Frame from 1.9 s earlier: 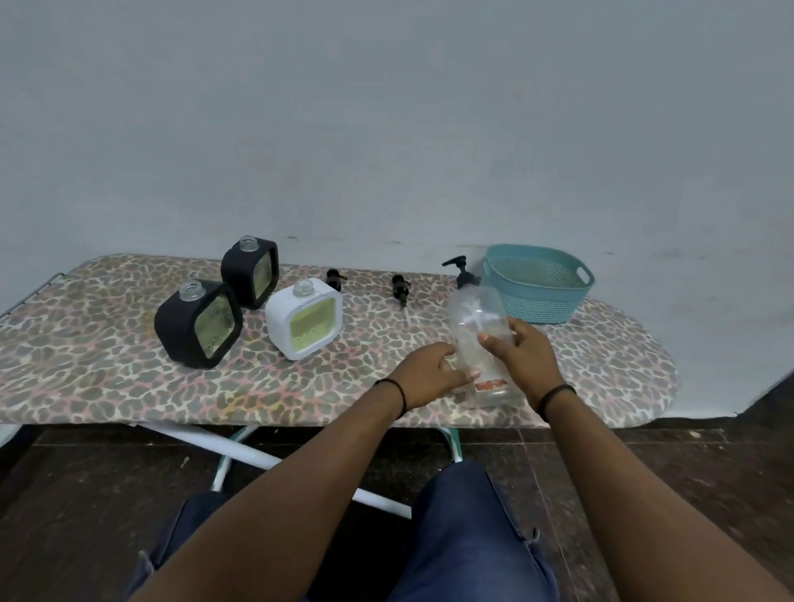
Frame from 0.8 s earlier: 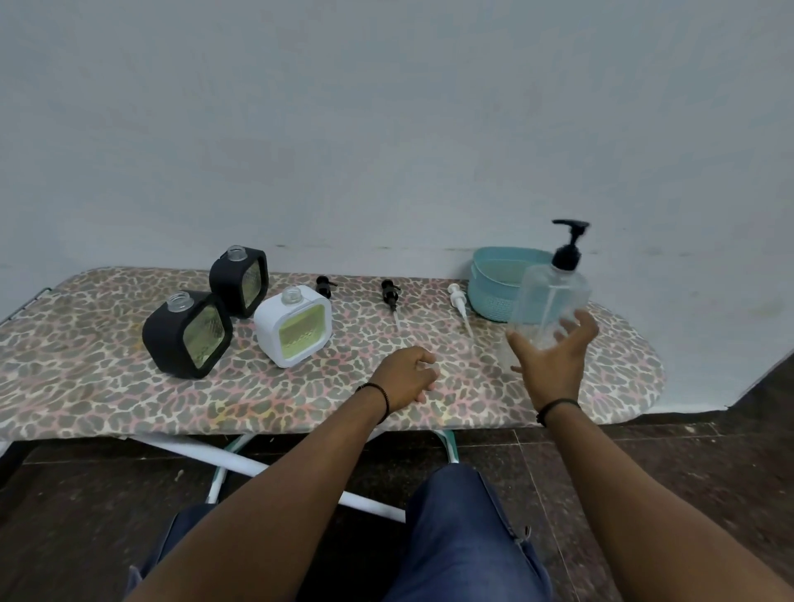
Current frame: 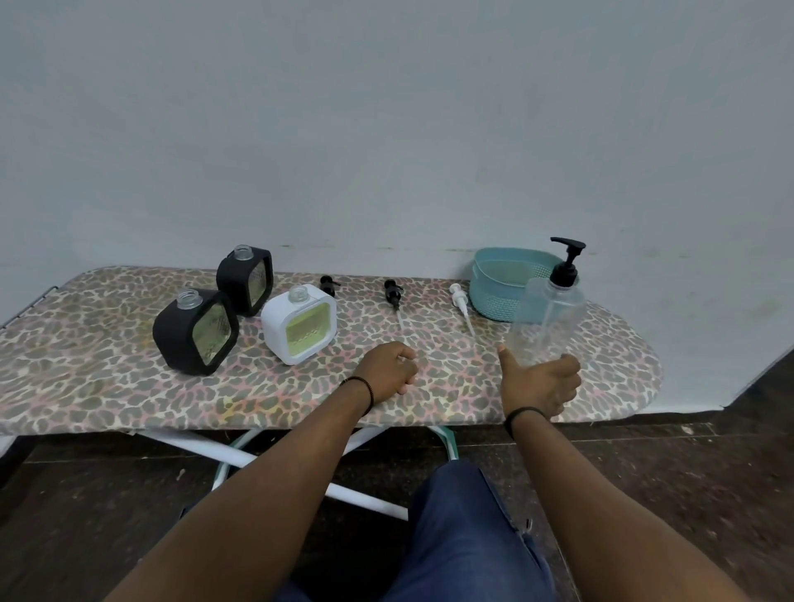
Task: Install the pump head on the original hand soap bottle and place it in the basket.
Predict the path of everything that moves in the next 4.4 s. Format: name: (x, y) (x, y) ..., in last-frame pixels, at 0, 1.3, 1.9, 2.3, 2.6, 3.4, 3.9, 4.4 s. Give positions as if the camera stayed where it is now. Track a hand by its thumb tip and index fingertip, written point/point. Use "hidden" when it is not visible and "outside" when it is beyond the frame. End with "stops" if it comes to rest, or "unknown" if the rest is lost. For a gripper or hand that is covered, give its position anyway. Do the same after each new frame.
white square soap bottle: (299, 325) (301, 321) (307, 314) (323, 315) (322, 315) (321, 317) (313, 320) (310, 322)
white pump head: (460, 299) (460, 299) (460, 299) (450, 292) (441, 286) (332, 220) (318, 271) (316, 274)
left hand: (413, 362)/(414, 358) (312, 338)/(264, 308) (316, 327)/(285, 310) (329, 327)/(304, 307) (328, 328)/(300, 308) (311, 329)/(291, 305) stops
right hand: (502, 348)/(561, 359) (384, 309)/(410, 304) (401, 283)/(404, 292) (452, 299)/(455, 290) (438, 295)/(446, 298) (324, 233)/(330, 220) (314, 286)/(317, 284) (302, 283)/(313, 274)

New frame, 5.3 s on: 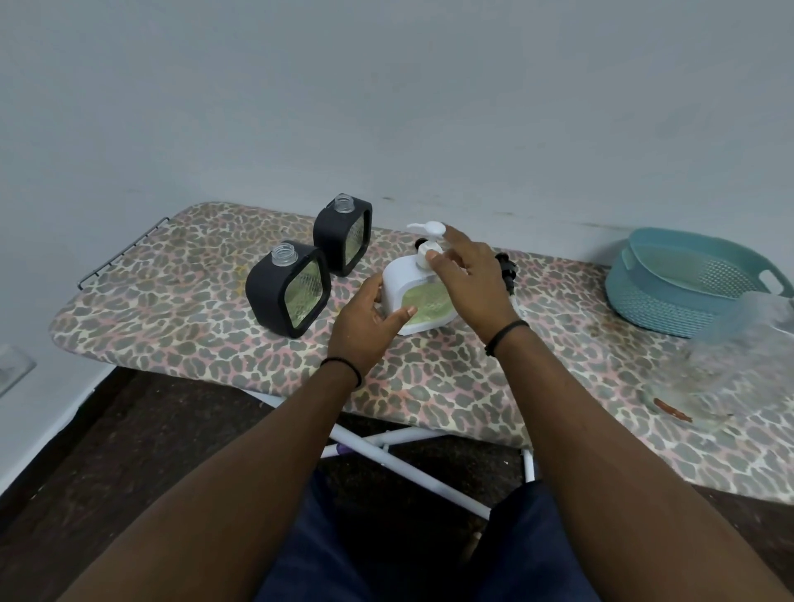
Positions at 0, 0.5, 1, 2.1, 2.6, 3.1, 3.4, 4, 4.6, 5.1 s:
white pump head: (431, 246) (431, 245) (432, 243) (434, 247) (430, 243) (431, 245) (433, 248) (435, 252) (435, 254) (444, 256)
right hand: (427, 252)/(427, 234) (423, 259)/(434, 254) (416, 261)/(442, 255) (419, 258)/(439, 252) (416, 255)/(428, 254) (421, 257)/(424, 248) (426, 263)/(421, 252) (424, 266)/(426, 259) (424, 271)/(426, 263) (436, 312)/(443, 259)

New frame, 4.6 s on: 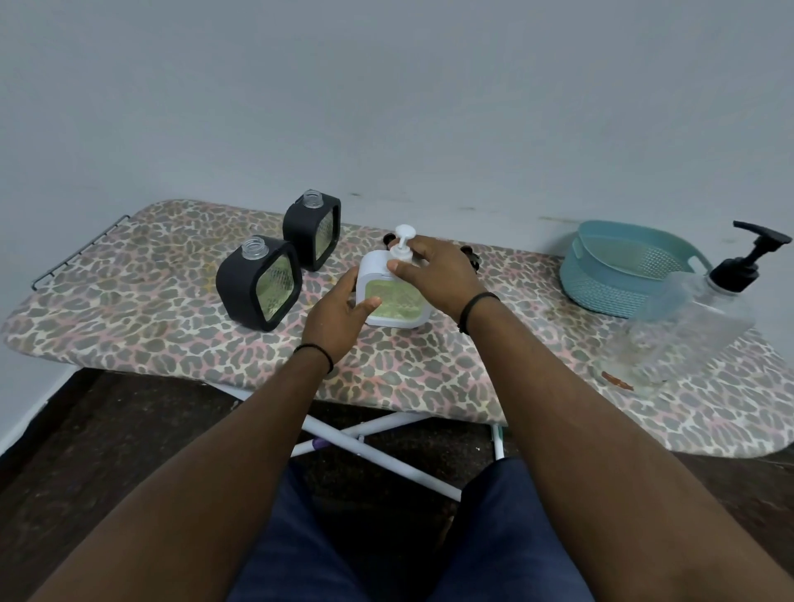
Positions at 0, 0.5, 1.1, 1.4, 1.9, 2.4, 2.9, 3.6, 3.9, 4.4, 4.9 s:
clear plastic bottle with black pump: (676, 330) (676, 330) (676, 330) (676, 330) (614, 298) (527, 234) (519, 255) (516, 264) stops
white square soap bottle: (393, 292) (398, 291) (596, 348) (691, 418) (699, 412) (591, 314) (612, 315) (655, 294) (687, 247) (640, 225) (607, 245)
white pump head: (402, 245) (410, 247) (629, 302) (734, 368) (740, 363) (621, 277) (645, 274) (696, 252) (738, 203) (670, 179) (622, 227)
left hand: (379, 297)/(368, 265) (381, 292)/(378, 261) (553, 267)/(554, 270) (669, 337)/(646, 279) (631, 303)/(597, 265) (552, 233)/(511, 207) (543, 251)/(506, 223) (537, 284)/(489, 251) (530, 301)/(482, 288) (577, 330)/(561, 299) (569, 331)/(556, 297)
right hand: (392, 261)/(394, 254) (405, 300)/(410, 251) (600, 352)/(625, 334) (699, 420)/(722, 396) (709, 409)/(731, 392) (599, 313)/(617, 309) (619, 311)/(637, 310) (662, 287)/(682, 290) (692, 237)/(718, 245) (643, 208)/(673, 211) (595, 249)/(637, 244)

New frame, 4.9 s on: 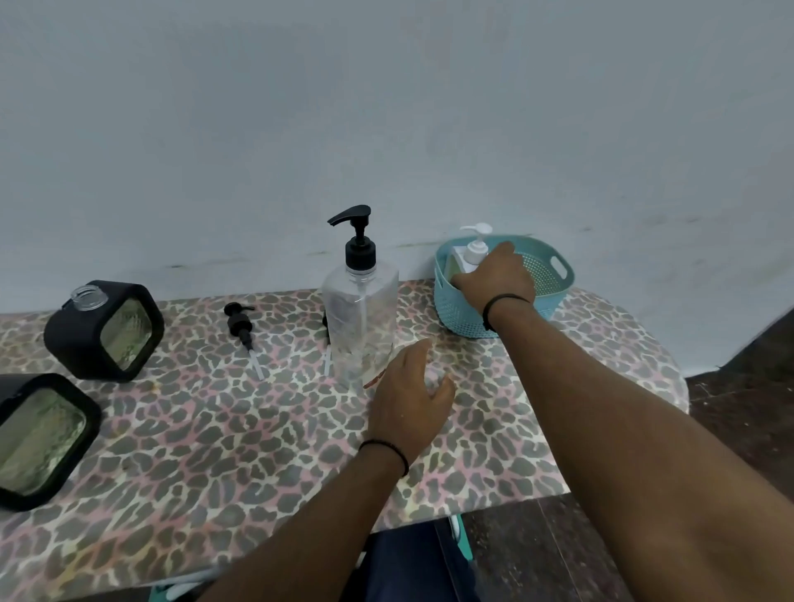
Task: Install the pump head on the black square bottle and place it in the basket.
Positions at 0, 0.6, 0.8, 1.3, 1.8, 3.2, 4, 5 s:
black square bottle: (37, 439) (37, 439) (37, 439) (37, 439) (16, 429) (137, 418) (139, 416) (110, 429)
black pump head: (239, 323) (239, 323) (239, 323) (239, 323) (239, 323) (257, 361) (82, 252) (126, 355)
left hand: (445, 377)/(426, 339) (429, 392)/(423, 365) (370, 413)/(369, 389) (18, 489)/outside (33, 439)/outside (144, 435)/(88, 411) (141, 433)/(86, 408) (122, 440)/(91, 414)
right hand: (456, 274)/(497, 258) (465, 302)/(480, 302) (455, 344)/(458, 358) (191, 421)/(198, 432) (214, 398)/(219, 384) (216, 387)/(257, 366) outside/(9, 263) (74, 404)/(82, 375)

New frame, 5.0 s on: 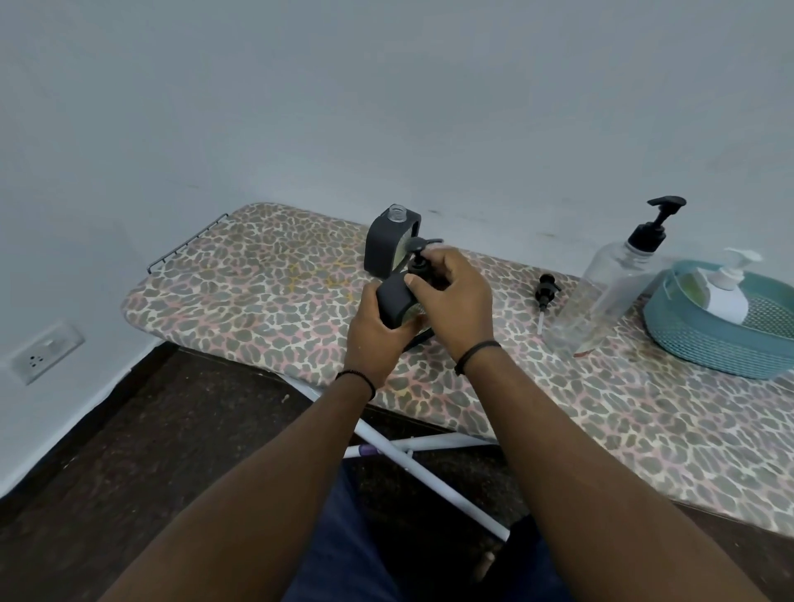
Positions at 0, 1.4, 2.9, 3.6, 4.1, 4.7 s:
black square bottle: (402, 304) (484, 333) (482, 324) stops
black pump head: (421, 259) (496, 281) (491, 276) stops
left hand: (426, 311)/(398, 289) (503, 300)/(489, 273) (498, 295)/(469, 276) (511, 295)/(479, 287) (511, 298)/(472, 283) (513, 293)/(485, 283)
right hand: (410, 275)/(419, 258) (490, 345)/(507, 308) (488, 336)/(510, 297) stops

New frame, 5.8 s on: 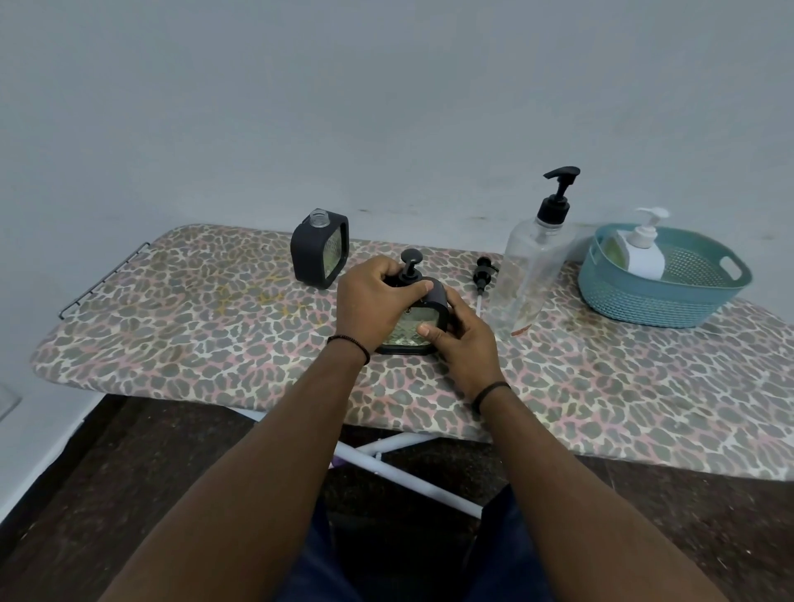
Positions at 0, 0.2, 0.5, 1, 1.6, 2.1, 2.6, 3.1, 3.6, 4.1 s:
left hand: (429, 283)/(408, 285) (429, 284)/(407, 284) (436, 282)/(405, 283) (430, 285)/(410, 283) (426, 281)/(406, 277) (427, 287)/(406, 285) (407, 312)/(391, 284) stops
right hand: (422, 332)/(438, 290) (421, 332)/(439, 290) (421, 329)/(439, 287) (423, 332)/(437, 289) (422, 329)/(436, 286) (423, 332)/(436, 289) (424, 332)/(441, 288) (414, 253)/(398, 237) (398, 252)/(402, 255) (400, 246)/(413, 233)

